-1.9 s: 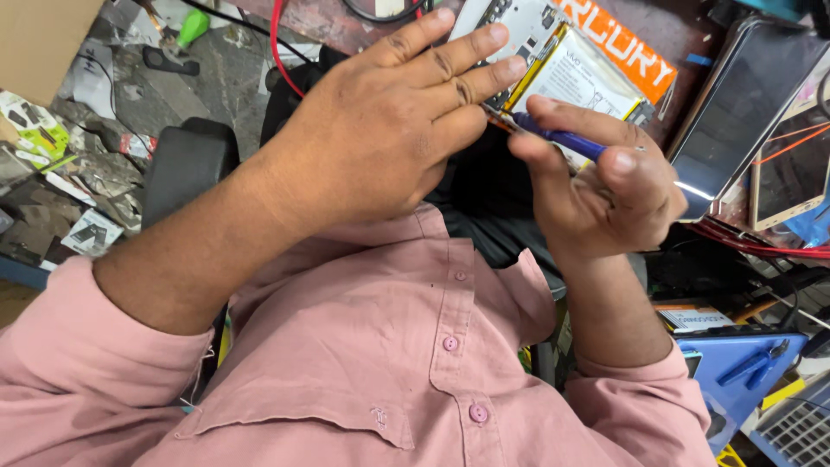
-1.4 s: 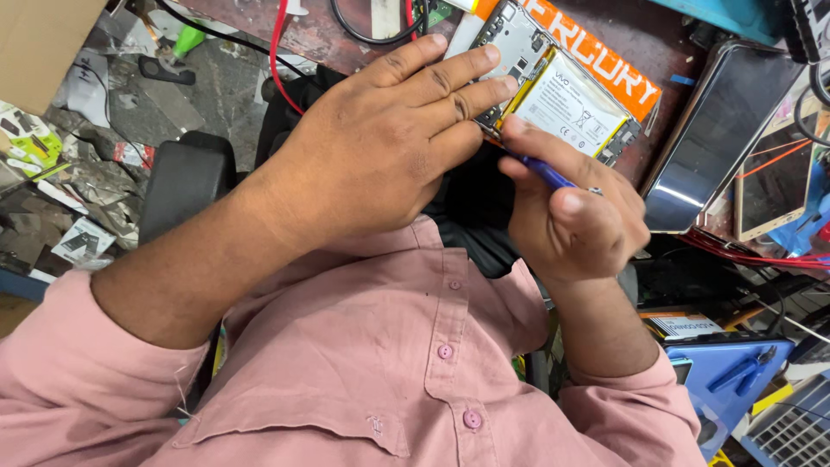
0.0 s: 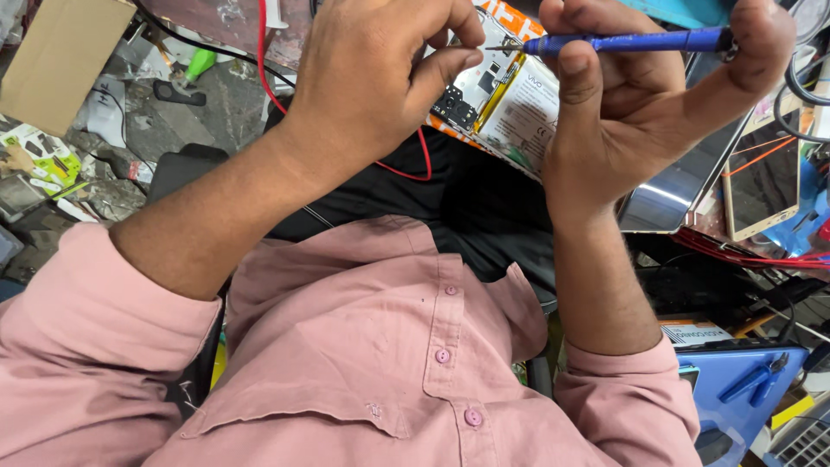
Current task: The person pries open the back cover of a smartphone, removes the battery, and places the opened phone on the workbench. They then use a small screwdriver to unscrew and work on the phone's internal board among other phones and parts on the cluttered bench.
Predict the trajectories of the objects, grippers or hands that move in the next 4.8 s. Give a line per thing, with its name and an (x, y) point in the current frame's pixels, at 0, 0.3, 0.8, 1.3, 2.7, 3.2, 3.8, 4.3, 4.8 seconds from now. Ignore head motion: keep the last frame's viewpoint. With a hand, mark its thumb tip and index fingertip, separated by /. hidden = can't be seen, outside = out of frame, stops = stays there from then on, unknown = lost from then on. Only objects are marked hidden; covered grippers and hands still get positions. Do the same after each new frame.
blue precision screwdriver: (620, 43) (617, 42) (618, 34) (563, 38) (553, 25) (530, 26) (604, 61) (610, 72) (615, 74)
left hand: (470, 55)/(455, 45) (475, 55)/(464, 39) (475, 50)/(466, 28) (420, 55)/(476, 30) (477, 73)/(453, 50) (469, 75)/(447, 53) (446, 81)/(456, 50) (433, 98)/(449, 55) (411, 73)/(437, 61)
right hand: (564, 41)/(750, 35) (563, 47)/(746, 47) (566, 46)/(771, 36) (528, 44)/(624, 28) (540, 27)/outside (527, 36)/outside (556, 64)/(706, 10) (600, 76)/(728, 13) (609, 76)/(730, 22)

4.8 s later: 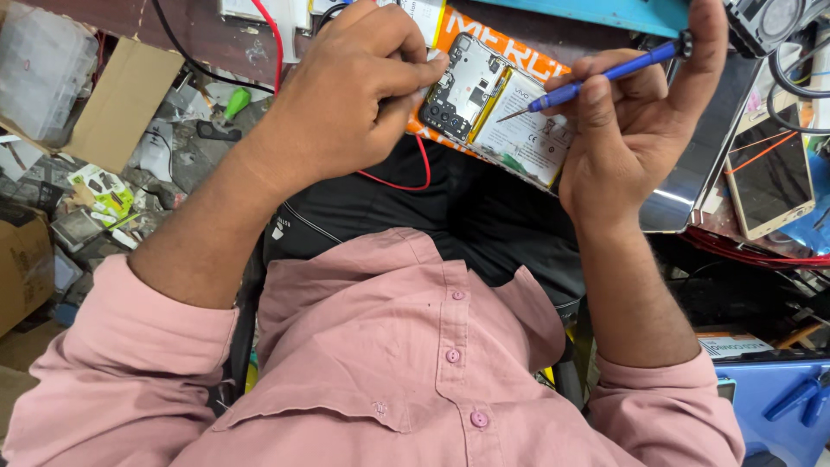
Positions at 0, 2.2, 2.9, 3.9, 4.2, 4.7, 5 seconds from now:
blue precision screwdriver: (603, 79) hidden (605, 171) (709, 181) (617, 203) (584, 262) (587, 265)
opened Vivo phone with exposed battery: (499, 106) hidden (534, 134) (528, 115) stops
orange Mercury card: (506, 75) hidden (554, 119) (519, 91) stops
left hand: (410, 91)/(432, 79) (527, 112)/(521, 113) (499, 250)/(483, 235) (427, 99)/(411, 86) (457, 142)/(431, 129) (495, 252)/(483, 232) (497, 250)/(484, 229)

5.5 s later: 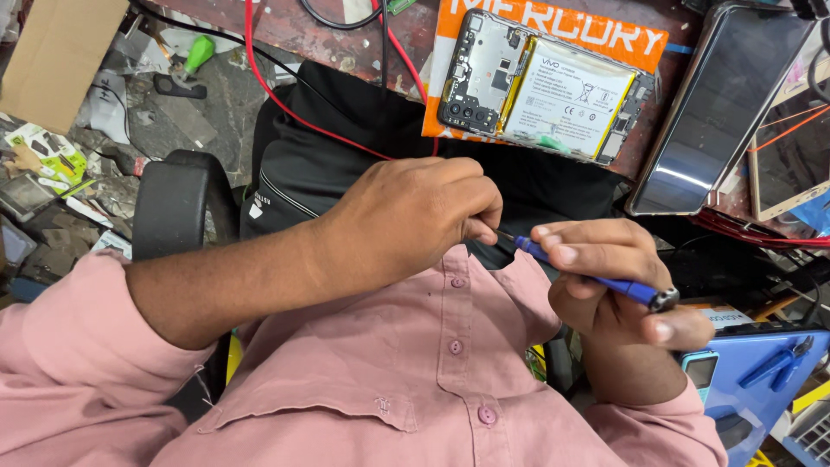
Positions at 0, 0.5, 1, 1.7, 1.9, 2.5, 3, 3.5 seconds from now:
blue precision screwdriver: (594, 274) (584, 249) (562, 78) (515, 80) (532, 76) (501, 92) (497, 93) (771, 94)
opened Vivo phone with exposed battery: (545, 88) (545, 88) (523, 87) (523, 91) (525, 86) (530, 77) (536, 76) (552, 95)
left hand: (494, 240)/(479, 221) (491, 216)/(476, 197) (428, 96)/(468, 71) (420, 89)/(456, 61) (451, 123)/(459, 56) (464, 133)/(458, 61) (461, 138)/(462, 61) (467, 138)/(470, 60)
right hand: (569, 277)/(641, 295) (542, 233)/(626, 250) (537, 72)/(640, 56) (510, 70)/(551, 58) (500, 87)/(561, 55) (505, 99)/(541, 83) (517, 81)/(529, 90) (641, 118)/outside

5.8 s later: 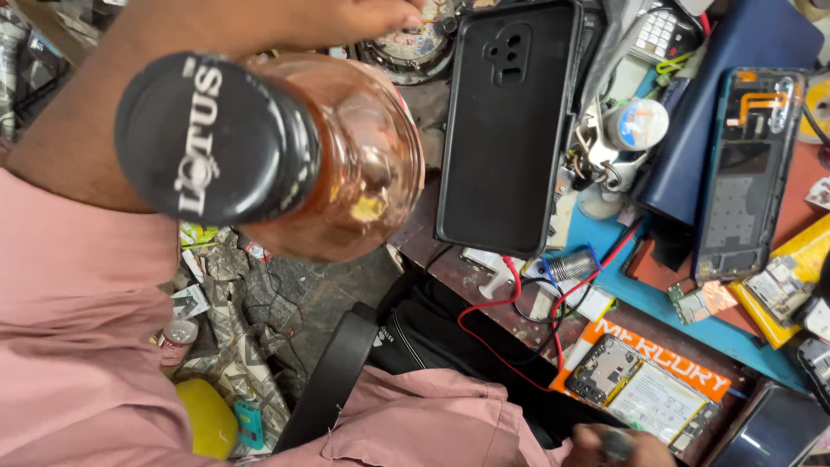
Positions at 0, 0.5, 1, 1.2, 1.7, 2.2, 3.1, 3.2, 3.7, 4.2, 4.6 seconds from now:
blue precision screwdriver: (615, 444) (520, 385) (575, 393) (670, 460) outside outside outside outside outside (700, 408) (666, 396)
opened Vivo phone with exposed battery: (643, 394) (643, 394) (643, 394) (643, 394) (643, 394) (643, 394) (643, 394) (643, 394) (643, 394) (622, 388) (616, 381)
right hand: (591, 428)/(621, 443) (505, 384)/(545, 378) (558, 398)/(606, 378) (656, 444)/(662, 421) outside outside outside outside outside (675, 388)/(750, 417) (654, 380)/(711, 405)

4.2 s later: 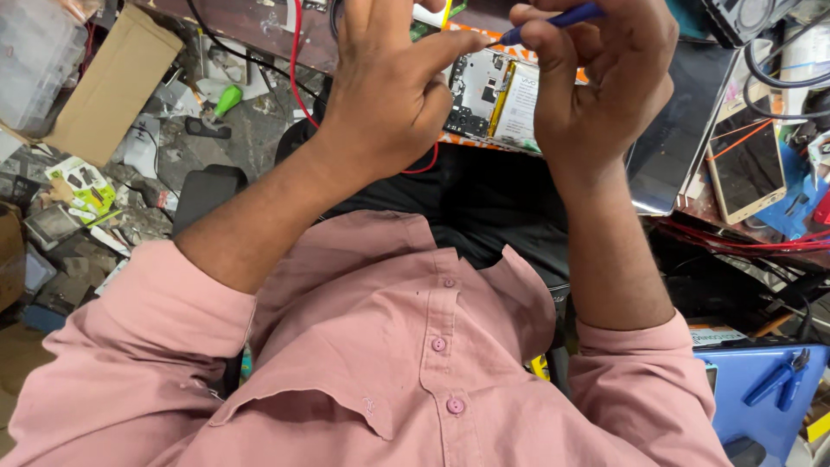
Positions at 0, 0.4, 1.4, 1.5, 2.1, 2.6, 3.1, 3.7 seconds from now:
blue precision screwdriver: (558, 21) (523, 36) (489, 39) (483, 44) (508, 32) (508, 38) (495, 30) (492, 27)
left hand: (428, 82)/(468, 45) (419, 83)/(455, 55) (456, 81)/(454, 43) (461, 82)/(456, 44) (462, 82)/(457, 33) (460, 83)/(455, 36) (463, 82)/(456, 32) (456, 87)/(459, 43)
right hand: (532, 23)/outside (512, 34)/(563, 1) (513, 15)/(533, 15) (501, 19)/(530, 17) (499, 18)/outside (488, 24)/outside (499, 21)/outside (475, 20)/(500, 6)

